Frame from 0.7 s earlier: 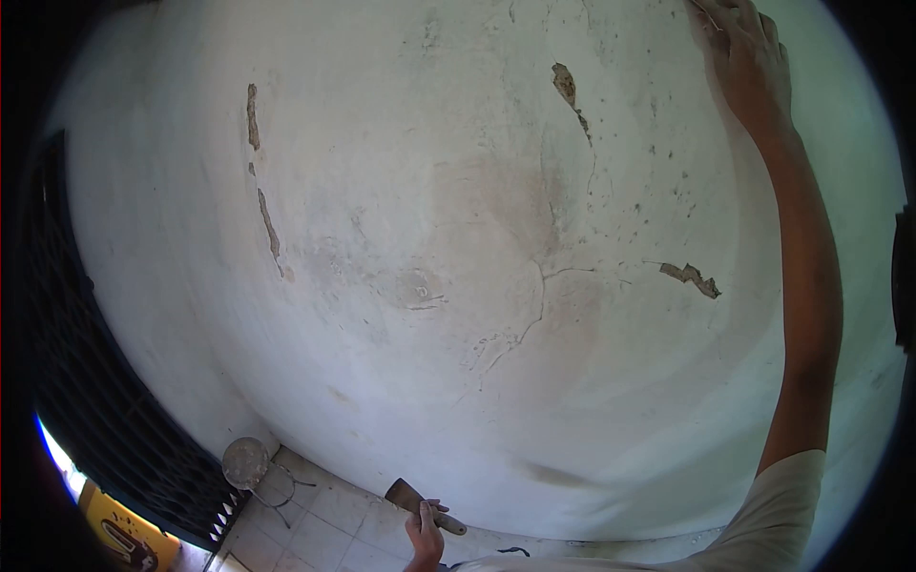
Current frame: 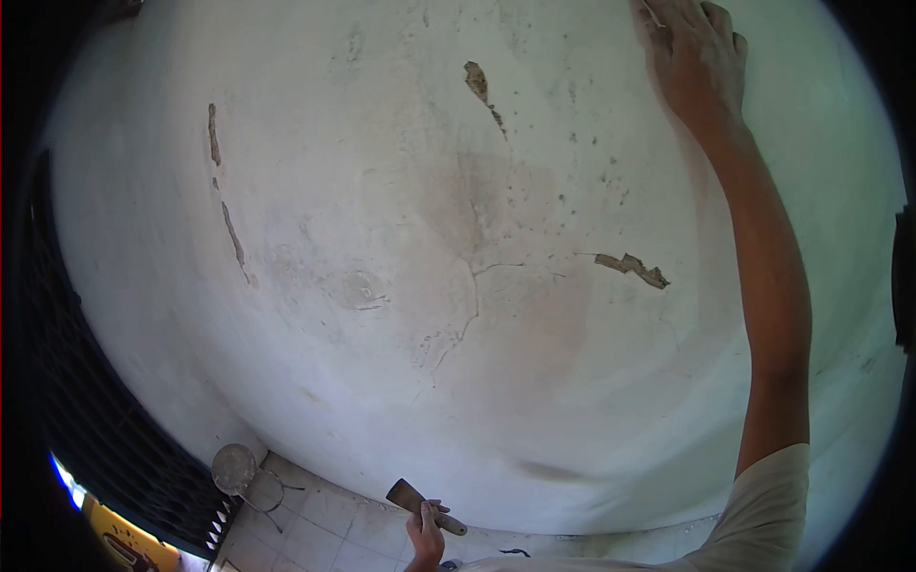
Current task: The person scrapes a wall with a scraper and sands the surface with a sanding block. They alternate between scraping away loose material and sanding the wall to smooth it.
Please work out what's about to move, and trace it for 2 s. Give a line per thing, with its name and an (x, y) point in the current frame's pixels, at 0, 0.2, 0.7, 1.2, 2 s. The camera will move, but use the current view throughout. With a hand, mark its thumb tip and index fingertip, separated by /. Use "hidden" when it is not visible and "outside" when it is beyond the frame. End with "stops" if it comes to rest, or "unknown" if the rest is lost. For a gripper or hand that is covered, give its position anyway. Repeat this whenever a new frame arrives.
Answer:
metal scraper with handle: (425, 508) (438, 511) (463, 526) (469, 548) (458, 534)
pale sanding block: (655, 14) (661, 22) (697, 75) (732, 189) (762, 369)
left hand: (424, 503)/(441, 505) (437, 506)/(454, 509) (464, 522)/(479, 524) (471, 543)/(485, 546) (457, 527)/(471, 534)
right hand: (663, 27)/outside (665, 40)/outside (689, 99)/(684, 57) (724, 221)/(722, 175) (750, 372)/(765, 354)

